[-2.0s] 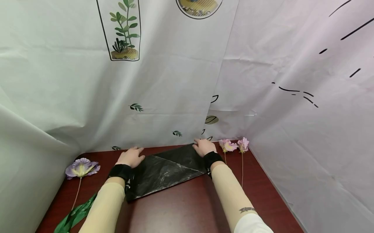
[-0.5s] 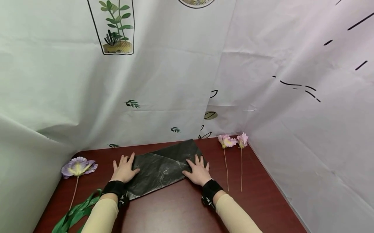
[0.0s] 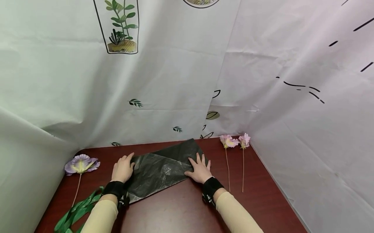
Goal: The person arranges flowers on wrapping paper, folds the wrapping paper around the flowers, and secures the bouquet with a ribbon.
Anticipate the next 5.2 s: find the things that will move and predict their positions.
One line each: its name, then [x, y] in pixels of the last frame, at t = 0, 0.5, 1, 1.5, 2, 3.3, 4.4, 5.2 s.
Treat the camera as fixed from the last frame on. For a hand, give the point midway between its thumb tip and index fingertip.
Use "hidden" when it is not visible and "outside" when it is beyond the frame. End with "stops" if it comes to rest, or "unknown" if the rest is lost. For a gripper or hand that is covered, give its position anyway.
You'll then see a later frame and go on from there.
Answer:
black wrapping paper sheet: [164, 170] [164, 172] [163, 173] [164, 173] [164, 172] [167, 176] [168, 180] [172, 183]
left hand: [133, 160] [129, 169] [128, 176] [144, 168] [165, 181] [157, 181] unknown
right hand: [188, 167] [187, 166] [187, 164] [185, 166] [183, 158] [190, 169] [178, 166] [185, 169]

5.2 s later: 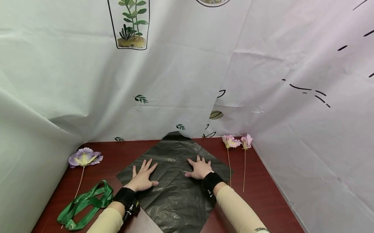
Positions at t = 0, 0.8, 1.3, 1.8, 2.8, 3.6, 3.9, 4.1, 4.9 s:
black wrapping paper sheet: [174, 180] [174, 176] [172, 173] stops
right hand: [186, 167] [186, 162] [182, 162] [180, 170] [192, 170] [219, 153] [231, 162] stops

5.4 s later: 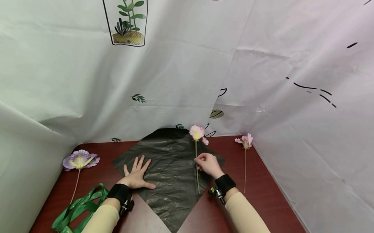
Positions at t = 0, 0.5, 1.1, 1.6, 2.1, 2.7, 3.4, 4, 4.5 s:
pink flower with drooping petal: [196, 153] [177, 157] [174, 153] [172, 155] stops
right hand: [197, 162] [177, 167] [173, 162] [172, 165] [170, 167] [170, 167] [170, 167] [172, 165] [183, 162]

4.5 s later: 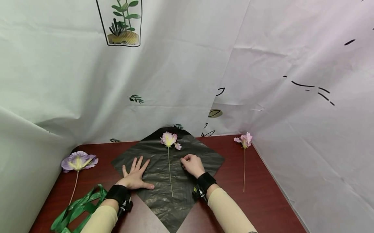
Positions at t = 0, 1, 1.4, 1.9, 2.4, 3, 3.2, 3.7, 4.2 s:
pink flower with long stem: [245, 157] [245, 157] [245, 157] [245, 156] [245, 157] [245, 158] [246, 158] [244, 154] [209, 148]
right hand: [182, 162] [245, 160] [248, 165] [248, 166] [247, 167] [247, 167] [247, 167] [246, 162] [210, 158]

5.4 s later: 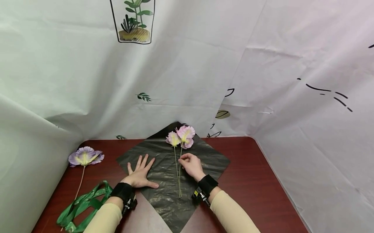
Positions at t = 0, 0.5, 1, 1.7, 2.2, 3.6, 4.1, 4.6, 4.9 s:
right hand: [179, 161] [179, 161] [180, 163] [180, 162] [177, 159] [176, 161] [181, 159] [205, 156] [214, 158]

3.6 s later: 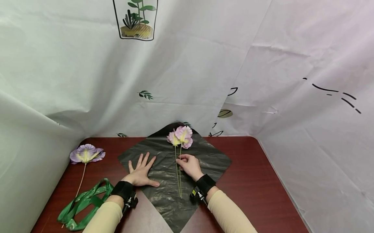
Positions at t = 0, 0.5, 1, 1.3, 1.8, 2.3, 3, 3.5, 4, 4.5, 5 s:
right hand: [177, 160] [182, 158] [207, 155] [216, 158] [211, 163] [203, 166] [201, 166] [198, 167] stops

